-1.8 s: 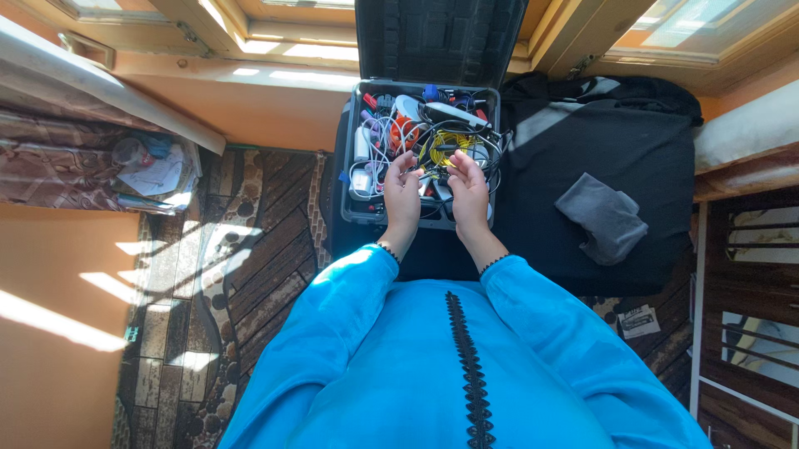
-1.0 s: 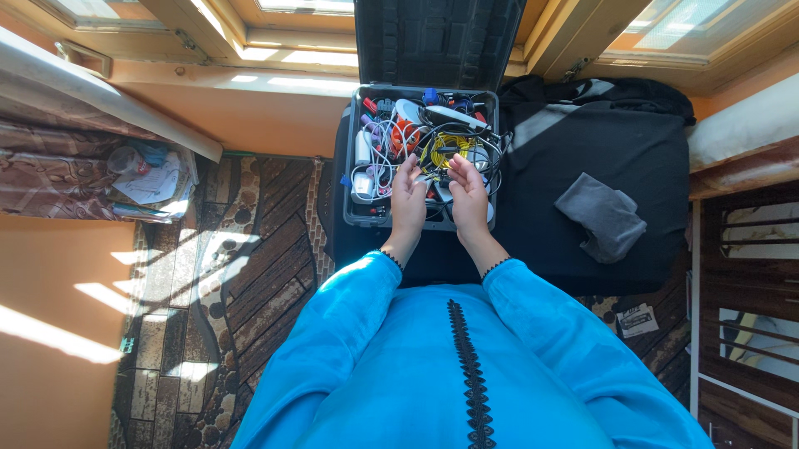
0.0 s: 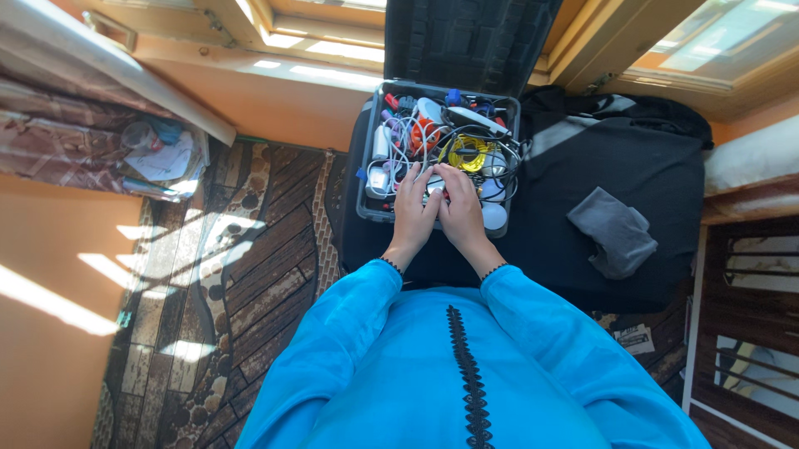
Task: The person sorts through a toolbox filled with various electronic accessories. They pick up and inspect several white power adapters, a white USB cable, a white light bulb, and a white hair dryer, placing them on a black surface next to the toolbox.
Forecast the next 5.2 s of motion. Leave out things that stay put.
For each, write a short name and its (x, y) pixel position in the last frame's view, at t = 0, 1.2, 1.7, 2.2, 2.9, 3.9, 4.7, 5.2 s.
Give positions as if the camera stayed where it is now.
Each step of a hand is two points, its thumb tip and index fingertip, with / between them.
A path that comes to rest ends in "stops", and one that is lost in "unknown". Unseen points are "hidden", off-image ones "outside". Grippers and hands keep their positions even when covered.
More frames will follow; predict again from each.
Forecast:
white rounded power adapter: (377, 180) hidden (380, 188) (417, 148) (474, 148) (535, 122) (554, 141) (558, 135)
left hand: (438, 193)/(430, 170) (376, 189)/(375, 167) (381, 199)/(372, 180) (424, 167)/(406, 131) (472, 158)/(454, 137) (511, 125)/(498, 114) (543, 149)/(530, 136) (546, 151)/(526, 139)
right hand: (438, 193)/(437, 166) (400, 189)/(390, 166) (404, 198)/(396, 187) (441, 149)/(428, 146) (469, 164)/(493, 138) (567, 125)/(555, 118) (573, 139)/(563, 121) (579, 150)/(570, 124)

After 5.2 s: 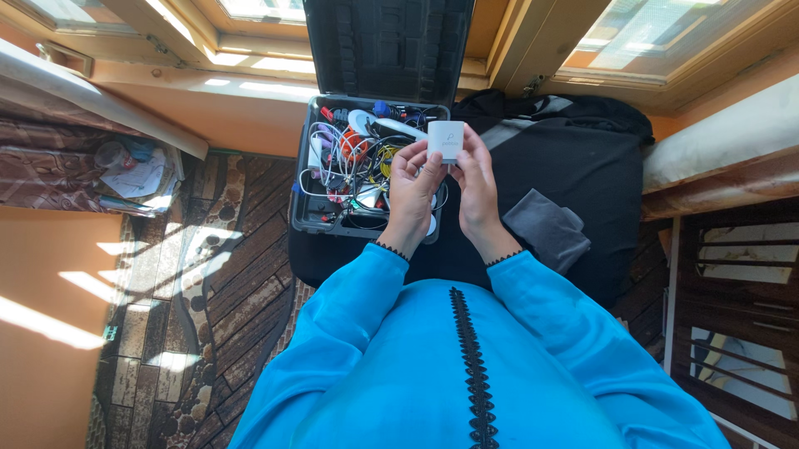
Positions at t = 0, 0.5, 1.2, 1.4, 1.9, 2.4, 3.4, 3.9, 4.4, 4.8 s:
white rounded power adapter: (444, 140) (455, 145) (462, 138) (465, 139) (477, 143) (484, 146) (497, 148) (501, 158) stops
left hand: (436, 156)/(425, 144) (426, 153)/(437, 140) (439, 156)/(445, 135) (447, 159)/(447, 135) (464, 159)/(455, 150) (458, 156)/(460, 142) (481, 165)/(476, 138) (471, 170)/(481, 135) (465, 163)/(478, 153) (482, 163)/(480, 152)
right hand: (466, 152)/(463, 126) (438, 171)/(474, 132) (470, 159)/(483, 135) (467, 165)/(483, 142) (486, 163)/(492, 154) (474, 170)/(508, 142) (487, 169)/(507, 140) (490, 177)/(519, 146) (534, 159)/(498, 157) (524, 155)/(487, 181)

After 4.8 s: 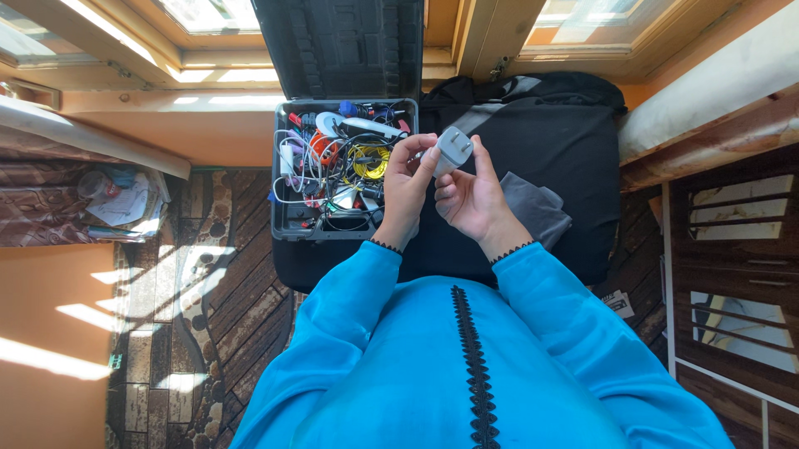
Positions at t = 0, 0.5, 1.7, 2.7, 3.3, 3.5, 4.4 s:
white rounded power adapter: (452, 150) (449, 132) (492, 165) (515, 182) (516, 181) (535, 178) (523, 173)
white square power adapter: (345, 197) (345, 197) (345, 197) (345, 197) (345, 197) (345, 197) (330, 203)
gray cloth: (536, 210) (536, 210) (536, 210) (573, 199) (559, 202) (570, 199) (570, 199)
left hand: (436, 153)/(433, 141) (430, 152)/(435, 135) (487, 174)/(483, 165) (521, 184)/(511, 182) (518, 190)/(505, 181) (504, 195)/(497, 182) (327, 212)/(324, 200)
right hand: (480, 139)/(446, 169) (455, 157)/(484, 120) (504, 176)/(508, 175) (580, 201)/(618, 190) (576, 199)/(610, 181) (541, 191)/(557, 171) (336, 209)/(337, 204)

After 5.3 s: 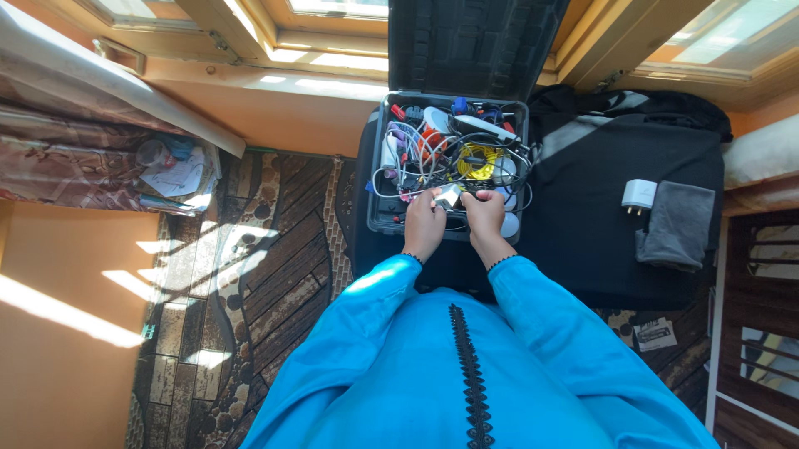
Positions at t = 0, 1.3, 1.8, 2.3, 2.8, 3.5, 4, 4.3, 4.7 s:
white square power adapter: (448, 195) (546, 158) (552, 148) (558, 150) (561, 154) (579, 158) (587, 153) (585, 161) (586, 162)
left hand: (438, 209)/(438, 192) (530, 158)/(528, 155) (550, 160)/(543, 147) (549, 156)/(543, 135) (545, 157)/(541, 153) (576, 178)/(562, 143) (586, 176)/(575, 144) (586, 188)/(583, 154) (572, 160)/(577, 148)
right hand: (464, 196)/(480, 194) (579, 167)/(583, 151) (579, 165)/(585, 131) (591, 161)/(579, 144) (575, 173)/(591, 143) (614, 169)/(609, 141) (608, 179)/(615, 136) (600, 180)/(636, 131) (585, 179)/(651, 129)

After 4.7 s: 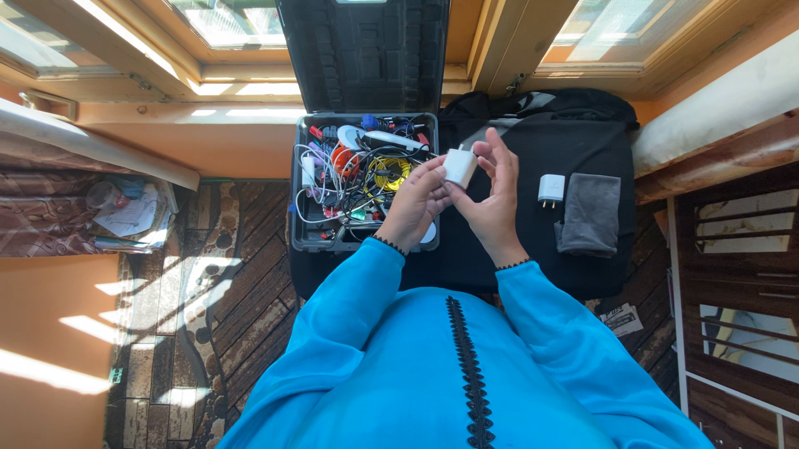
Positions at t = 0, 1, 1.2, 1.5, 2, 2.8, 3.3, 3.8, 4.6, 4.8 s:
left hand: (439, 168)/(450, 155) (429, 163)/(449, 154) (429, 165)/(449, 154) (429, 164)/(447, 154) (435, 170)/(444, 147) (441, 183)/(440, 157) (439, 178)/(441, 155) (428, 170)/(431, 162) (432, 175)/(438, 153) (431, 169)/(435, 166)
right hand: (448, 184)/(490, 133) (455, 187)/(461, 158) (446, 185)/(455, 149) (448, 182)/(464, 141) (448, 182)/(467, 145) (452, 187)/(459, 162) (464, 179)/(467, 156) (473, 171)/(464, 171) (454, 182)/(455, 173) (487, 168)/(473, 166)

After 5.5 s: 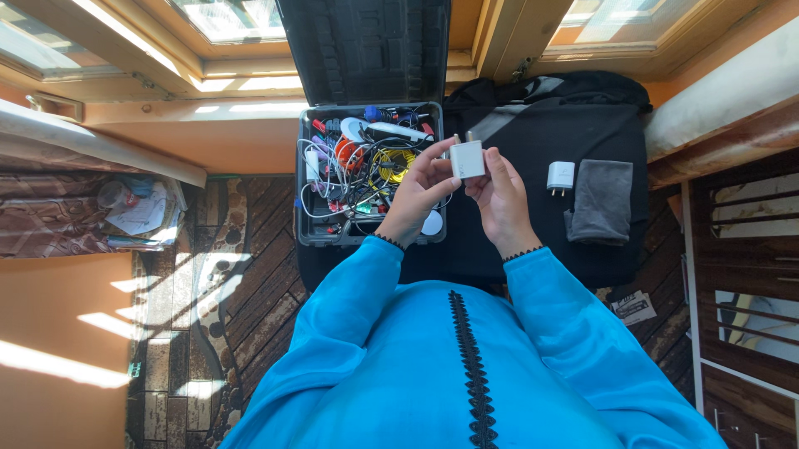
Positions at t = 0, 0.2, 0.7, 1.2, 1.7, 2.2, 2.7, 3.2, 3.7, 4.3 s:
white square power adapter: (467, 160) (460, 154) (462, 154) (461, 158) (472, 158) (499, 149) (535, 170) (531, 191) (538, 181) (538, 181)
left hand: (458, 182)/(452, 141) (453, 179)/(446, 131) (451, 169)/(447, 138) (443, 164)/(445, 143) (451, 162)/(457, 149) (492, 167)/(484, 149) (529, 189)/(523, 175) (531, 209)/(532, 194) (526, 208)/(524, 190) (379, 183)/(379, 162)
right hand: (497, 149)/(472, 152) (476, 166)/(473, 147) (483, 161)/(475, 151) (479, 167)/(479, 150) (509, 162)/(506, 146) (525, 165)/(525, 139) (552, 181)/(550, 168) (539, 211)/(544, 192) (531, 210)/(534, 189) (389, 183)/(386, 158)

